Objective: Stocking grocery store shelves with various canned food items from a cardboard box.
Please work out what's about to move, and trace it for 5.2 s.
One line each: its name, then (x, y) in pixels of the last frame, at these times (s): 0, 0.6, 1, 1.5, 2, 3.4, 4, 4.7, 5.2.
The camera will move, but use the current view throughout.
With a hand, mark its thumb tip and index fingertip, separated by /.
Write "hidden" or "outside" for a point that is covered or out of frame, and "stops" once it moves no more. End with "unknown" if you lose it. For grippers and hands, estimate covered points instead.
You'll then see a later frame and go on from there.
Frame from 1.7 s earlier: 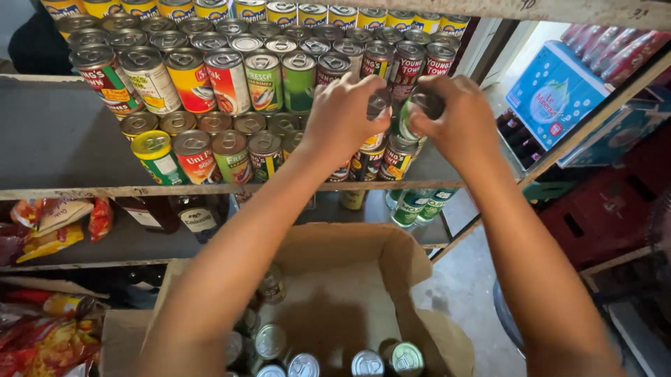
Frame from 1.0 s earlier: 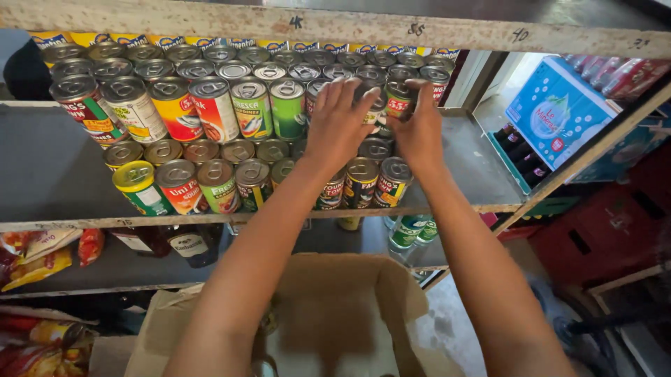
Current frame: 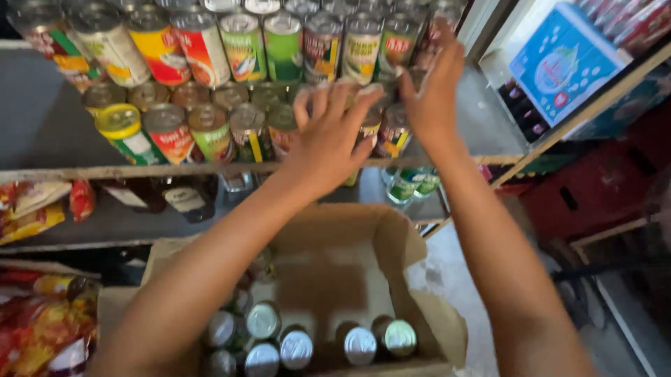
green and red Young's Town sardine can: (360, 346) (362, 358) (362, 347) (241, 212) outside (55, 70) stops
white and yellow Young's Town can: (398, 337) (389, 336) (383, 336) (309, 198) (88, 64) (106, 67) stops
red and yellow 555 can: hidden (222, 267) (222, 267) (222, 267) (222, 267) hidden hidden (235, 268) (161, 59)
green can with yellow stripe: (262, 266) (262, 266) (262, 266) (262, 266) (262, 266) (262, 266) (264, 272) (306, 230) (462, 25)
left hand: (372, 139)/(376, 90) (355, 369)/(357, 342) (358, 365)/(371, 322) (257, 235)/(233, 198) outside (188, 279)/(190, 251) (227, 282)/(230, 266) (210, 294)/(223, 249) (157, 63)/(138, 14)
right hand: (401, 74)/(439, 22) (390, 360)/(377, 332) (394, 354)/(375, 315) (323, 213)/(320, 167) (55, 56)/(62, 14) (201, 245)/(200, 235) (267, 290)/(246, 264) (315, 255)/(295, 200) (459, 29)/outside

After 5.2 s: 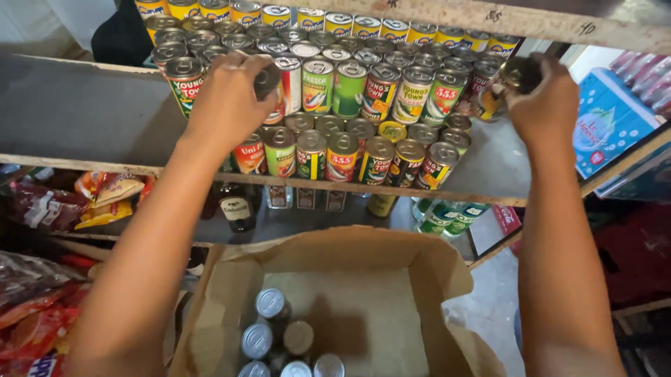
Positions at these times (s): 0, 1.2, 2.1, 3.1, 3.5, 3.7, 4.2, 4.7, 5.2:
green can with yellow stripe: (507, 86) (465, 102) stops
red and white can with green stripe: (272, 305) (272, 305) (274, 300) (281, 172) (303, 100) (304, 99) (292, 100) stops
black and white Family can: (299, 337) (299, 337) (293, 335) (321, 204) (331, 106) (333, 106) (325, 106) stops
red Young's Town can with white panel: (329, 367) (329, 367) (329, 367) (329, 367) (329, 367) (329, 367) (329, 367) (332, 367) (337, 315)
left hand: (274, 94)/(271, 60) (273, 126)/(261, 80) (285, 303)/(290, 292) (286, 177)/(281, 141) (307, 111)/(310, 81) (303, 118)/(308, 77) (287, 165)/(284, 132) (255, 326)/(272, 316) (251, 323)/(264, 313)
right hand: (506, 89)/(530, 61) (473, 110)/(500, 70) (301, 355)/(277, 335) (332, 207)/(326, 171) (333, 115)/(336, 81) (332, 128)/(335, 86) (327, 158)/(327, 126) (315, 351)/(305, 343) (342, 317)/(314, 288)

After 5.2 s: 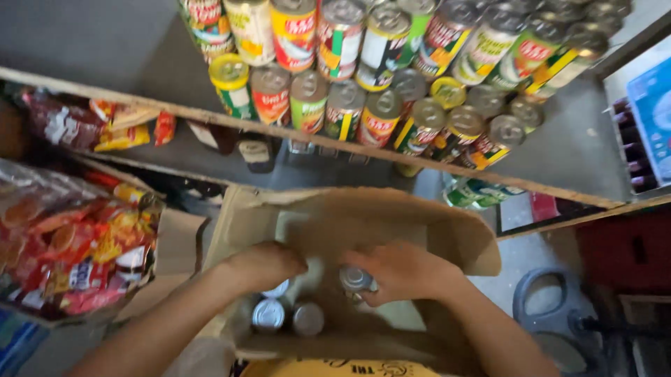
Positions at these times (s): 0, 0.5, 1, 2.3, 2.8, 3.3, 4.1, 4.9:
red Young's Town can with green stripe: (275, 287) (284, 286) (396, 138) (428, 65) stops
red Young's Town can with white panel: (358, 283) (429, 174) (489, 114) (468, 72) stops
dark green Young's Town can: (268, 314) (268, 314) (268, 314) (268, 314) hidden hidden (483, 176) (535, 78)
red Young's Town can: (307, 318) (307, 318) (307, 318) (307, 318) (311, 324) (324, 326) (533, 160) (567, 84)
left hand: (273, 284)/(286, 276) (274, 292)/(295, 292) (400, 169)/(435, 116) (341, 233)/(359, 197) (277, 321)/(285, 313) (274, 330)/(281, 329) (482, 215)/(538, 182) (540, 81)/(585, 61)
right hand: (370, 303)/(342, 267) (438, 200)/(453, 159) (488, 125)/(527, 83) (380, 253)/(365, 226) (314, 326)/(306, 304) (332, 333)/(310, 312) (530, 186)/(569, 133) (548, 111)/(612, 71)

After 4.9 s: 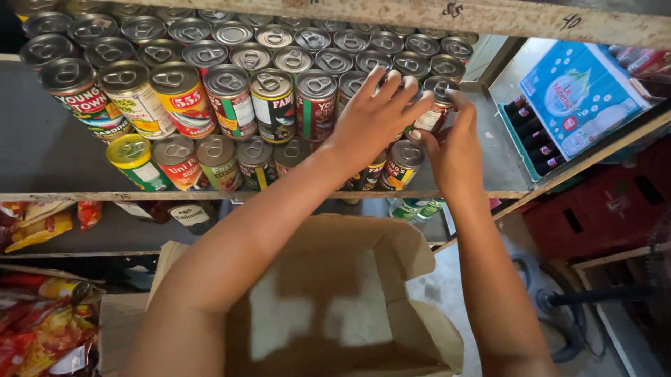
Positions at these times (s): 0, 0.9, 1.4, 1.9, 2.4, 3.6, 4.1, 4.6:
dark green Young's Town can: (401, 110) (377, 121) stops
red Young's Town can: (432, 108) hidden hidden (387, 142) stops
white and green Young's Town can: hidden outside outside outside (14, 171) (71, 148) stops
green Fresca tuna can: hidden outside outside (276, 20) (108, 169) (104, 159) stops
right hand: (421, 135)/(455, 96) outside outside (311, 112)/(311, 78) (107, 178)/(103, 134) (207, 205)/(180, 161) unknown

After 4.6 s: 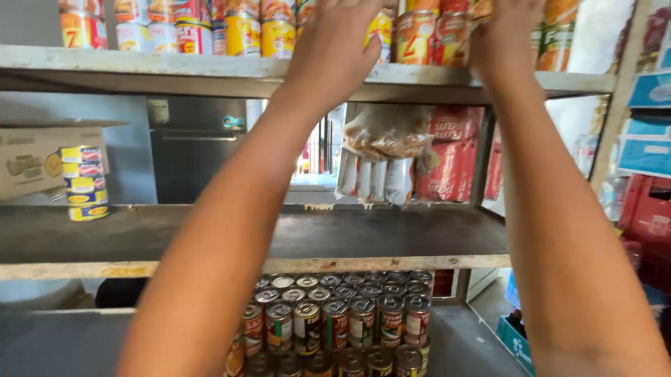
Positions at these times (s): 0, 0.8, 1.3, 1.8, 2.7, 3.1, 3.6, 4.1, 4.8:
red and orange Lucky 7 can: (415, 39) (412, 27) (429, 3) (344, 234) (262, 332) (263, 335) stops
red and white can: (453, 40) (463, 24) (481, 13) (385, 235) (296, 331) (289, 335) (296, 332) stops
left hand: (377, 36)/outside (423, 44)/outside (433, 38)/outside (353, 252)/(338, 228) (266, 359)/(263, 319) (267, 360)/(265, 319) (311, 258)/(320, 241) outside (414, 12)/outside

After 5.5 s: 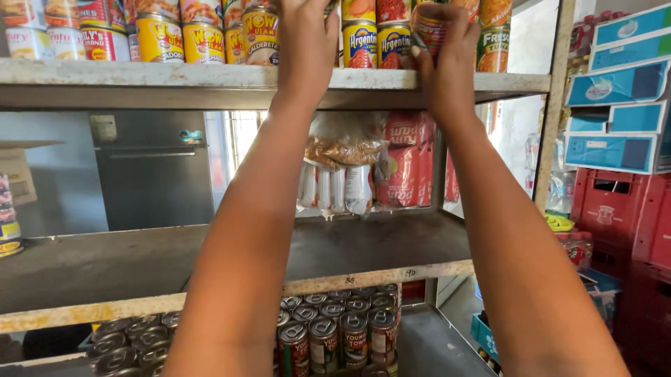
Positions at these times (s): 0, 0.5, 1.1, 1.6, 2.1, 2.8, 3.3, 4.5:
yellow Wow Ulam afritada can: hidden hidden (308, 304) (287, 343) (286, 327) (290, 326) (286, 325) (364, 344)
yellow Wow Ulam can: hidden hidden (314, 366) outside outside (290, 371) (273, 369) (290, 363)
red sardine can with reddish lid: (432, 31) (421, 144) (404, 325) (330, 367) (320, 359) (300, 355) stops
left hand: (332, 14)/outside (342, 62)/(334, 63) (325, 354)/(322, 344) outside/(309, 376) outside/(306, 348) outside/(305, 352) (284, 375)/(269, 346) outside/(299, 357)

